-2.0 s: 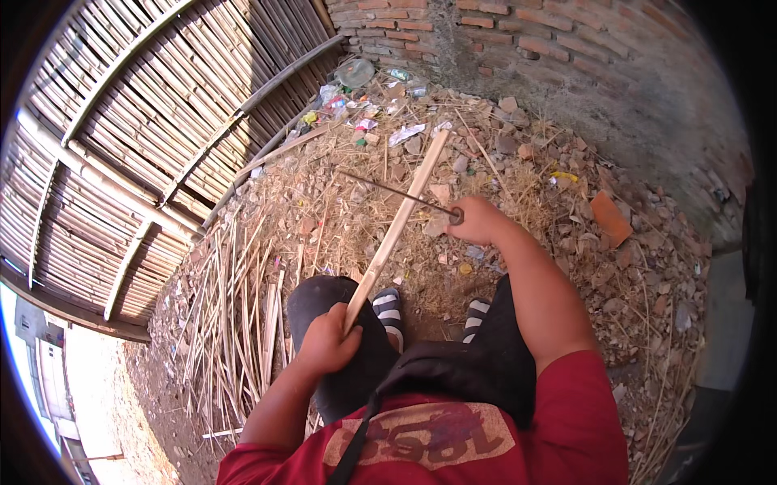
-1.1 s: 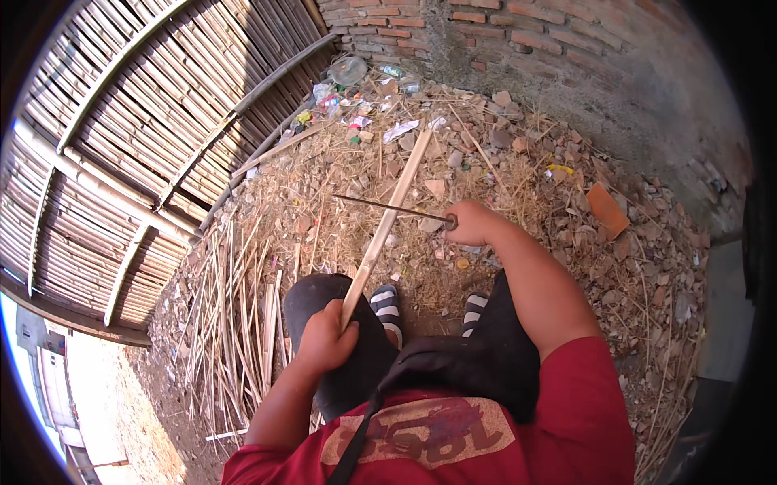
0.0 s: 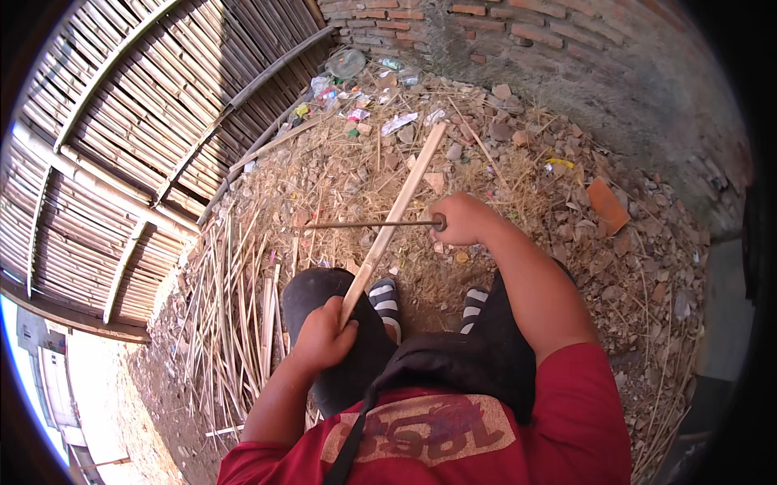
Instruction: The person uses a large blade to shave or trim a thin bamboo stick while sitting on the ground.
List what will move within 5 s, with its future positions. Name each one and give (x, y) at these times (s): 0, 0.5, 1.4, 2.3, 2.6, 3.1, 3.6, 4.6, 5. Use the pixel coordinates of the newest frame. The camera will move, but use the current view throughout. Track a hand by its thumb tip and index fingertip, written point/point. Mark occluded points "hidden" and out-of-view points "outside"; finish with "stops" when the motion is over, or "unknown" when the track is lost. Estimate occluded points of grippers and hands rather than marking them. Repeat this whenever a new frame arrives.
machete with wooden handle: (379, 224) (410, 168) (365, 199) (372, 196) (362, 222) (404, 157) (405, 152) (462, 133) (364, 196)
flat bamboo strip: (392, 221) (386, 213) (378, 204) (386, 204) (383, 215) (382, 203) (369, 191) (368, 186) (375, 194)
left hand: (355, 325)/(341, 319) (357, 317)/(341, 312) (338, 297)/(329, 296) (343, 290)/(338, 294) (342, 293)/(336, 297) (336, 289)/(332, 296) (326, 286)/(332, 293) stops
right hand: (439, 235)/(439, 224) (449, 202)/(451, 190) (415, 224)/(423, 216) (423, 218)/(429, 210) (421, 233)/(422, 219) (438, 204)/(443, 199) (452, 207)/(455, 187) (483, 165)/(467, 179) (426, 228)/(431, 215)

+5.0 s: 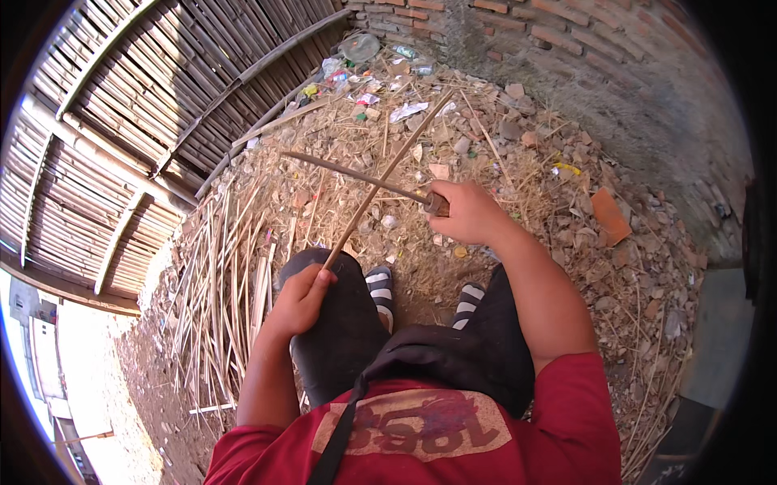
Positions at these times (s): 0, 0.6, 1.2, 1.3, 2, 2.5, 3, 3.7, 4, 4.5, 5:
machete with wooden handle: (370, 181) (420, 131) (492, 114) (488, 117) (542, 204) (536, 199) (517, 187) (348, 220) (366, 202) (370, 202) (391, 165)
flat bamboo strip: (382, 179) (368, 186) (229, 272) (233, 281) hidden hidden hidden hidden hidden hidden hidden
thin bamboo stick: hidden hidden hidden hidden (304, 311) (307, 309) (287, 290) (340, 209) (368, 187) (399, 177) (398, 180)
left hand: (325, 271)/(331, 282) (318, 272)/(326, 288) (207, 318)/(191, 315) (234, 332)/(220, 329) (314, 359)/(297, 355) (313, 355)/(300, 354) (288, 348)/(286, 346) (298, 288)/(304, 306) (326, 273)/(324, 286) (382, 260)/(368, 266) (385, 270)/(369, 266)
right hand: (431, 219)/(437, 207) (460, 179)/(465, 175) (489, 164)/(498, 163) (490, 168)/(499, 166) (568, 238)/(572, 235) (561, 232)/(568, 221) (545, 222)/(554, 202) (413, 235)/(420, 221) (426, 224)/(433, 213) (437, 222)/(440, 210) (437, 201)/(441, 195)

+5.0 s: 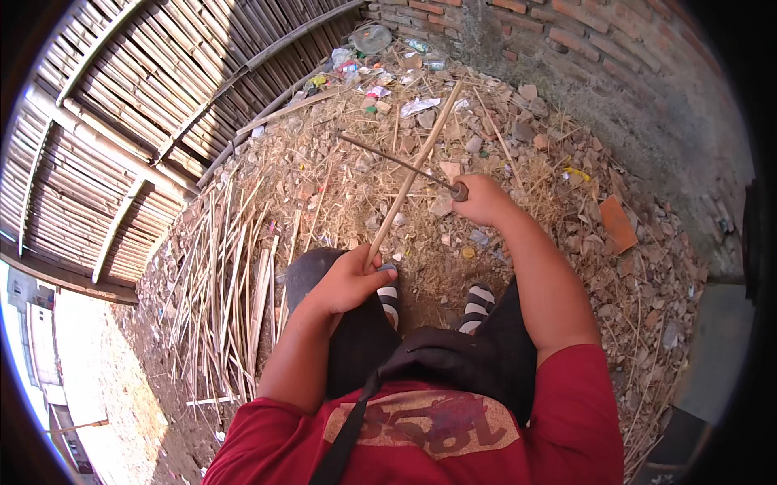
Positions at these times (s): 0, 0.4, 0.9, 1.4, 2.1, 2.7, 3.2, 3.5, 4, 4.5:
machete with wooden handle: (404, 164) (393, 174) (410, 141) (391, 188) (412, 159) (426, 151) (397, 173) (409, 155) (392, 180) (391, 201)
thin bamboo stick: (410, 179) (413, 183) (409, 182) (413, 198) (409, 202) (416, 192) (411, 187) (404, 190) (413, 186) (415, 191)
left hand: (396, 273)/(380, 269) (395, 277)/(379, 272) (389, 283)/(375, 272) (388, 292)/(376, 275) (392, 291)/(380, 277) (398, 281)/(384, 276) (392, 283)/(379, 275) (392, 280)/(380, 272) (390, 286)/(379, 274) (389, 292)/(379, 277)
right hand: (451, 203)/(455, 197) (454, 201)/(456, 194) (455, 193)/(461, 186) (457, 200)/(460, 193) (463, 202)/(466, 197) (475, 200)/(474, 191) (468, 204)/(469, 196) (465, 203)/(466, 197) (467, 202)/(468, 194) (465, 207)/(466, 197)

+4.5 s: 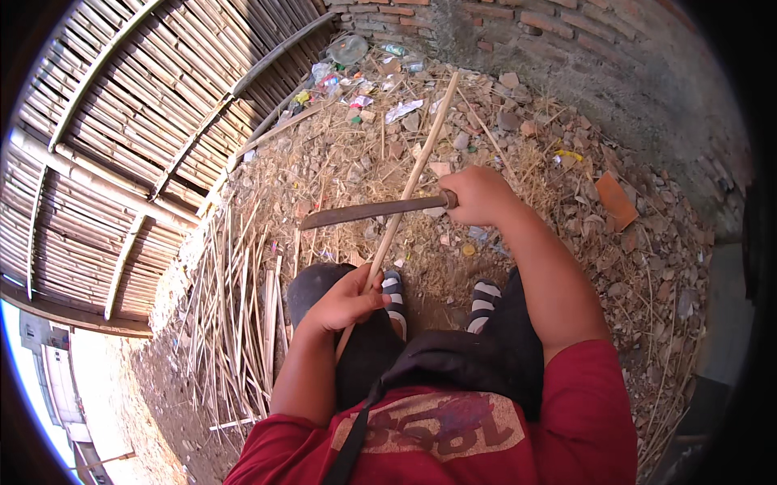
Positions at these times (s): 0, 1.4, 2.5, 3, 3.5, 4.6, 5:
machete with wooden handle: (382, 209) (400, 176) (393, 213) (424, 174) (440, 176) (418, 159) (389, 200)
thin bamboo stick: (406, 196) (408, 195) (422, 203) (427, 200) (429, 211) (420, 203) (418, 198)
left hand: (388, 299)/(377, 285) (397, 294)/(384, 287) (404, 290)/(383, 288) (407, 288)/(385, 286) (411, 291)/(384, 287) (406, 287)/(383, 286) (403, 287)/(384, 288)
right hand: (457, 206)/(457, 196) (462, 204)/(465, 197) (472, 215)/(470, 210) (480, 207)/(476, 202) (480, 208)/(481, 200) (465, 205)/(468, 196) (455, 218)/(461, 208)

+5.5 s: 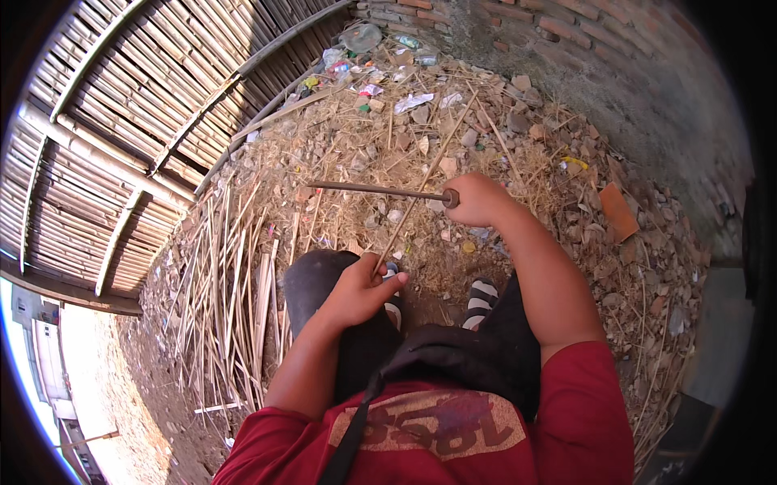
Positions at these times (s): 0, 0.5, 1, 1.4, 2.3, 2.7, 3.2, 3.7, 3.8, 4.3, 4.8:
machete with wooden handle: (388, 190) (376, 186) (376, 216) (384, 216) (416, 161) (415, 154) (374, 216) (397, 174) (382, 176) (384, 195) (387, 172)
thin bamboo stick: (419, 190) (414, 185) (411, 184) (423, 189) (427, 197) (423, 195) (420, 192) (418, 192) (414, 186) (422, 191) (405, 181)
right hand: (451, 213)/(452, 207) (444, 215)/(448, 209) (452, 217)/(453, 209) (464, 218)/(463, 211) (468, 204)/(467, 195) (464, 202)/(466, 197) (453, 214)/(455, 210) (454, 206)/(453, 203) (449, 210)/(450, 205) (451, 207)/(452, 202) (447, 204)/(451, 198)

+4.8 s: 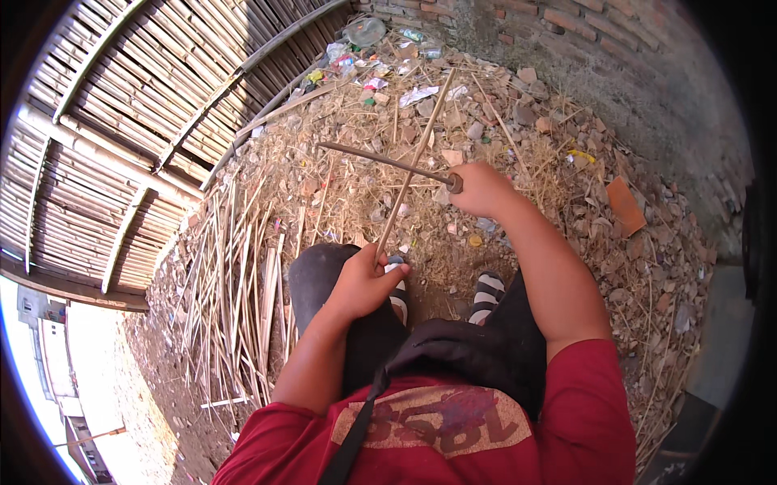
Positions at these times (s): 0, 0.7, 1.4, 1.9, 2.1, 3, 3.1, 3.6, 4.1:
machete with wooden handle: (392, 164) (407, 149) (411, 159) (413, 167) (388, 202) (423, 147) (415, 157) (467, 97) (427, 121)
thin bamboo stick: (410, 173) (418, 170) (426, 178) (433, 183) (427, 179) (425, 177) (423, 179) (432, 177) (424, 171)
left hand: (406, 269)/(382, 270) (409, 272)/(385, 270) (414, 275)/(388, 273) (415, 282)/(392, 274) (414, 283)/(391, 276) stops
right hand: (454, 196)/(458, 190) (464, 191)/(464, 187) (470, 195)/(471, 188) (469, 196)/(471, 191) (462, 206)/(464, 197) (469, 192)/(469, 186) (472, 187)/(473, 181) (493, 158)/(496, 150) (474, 176)/(475, 167)

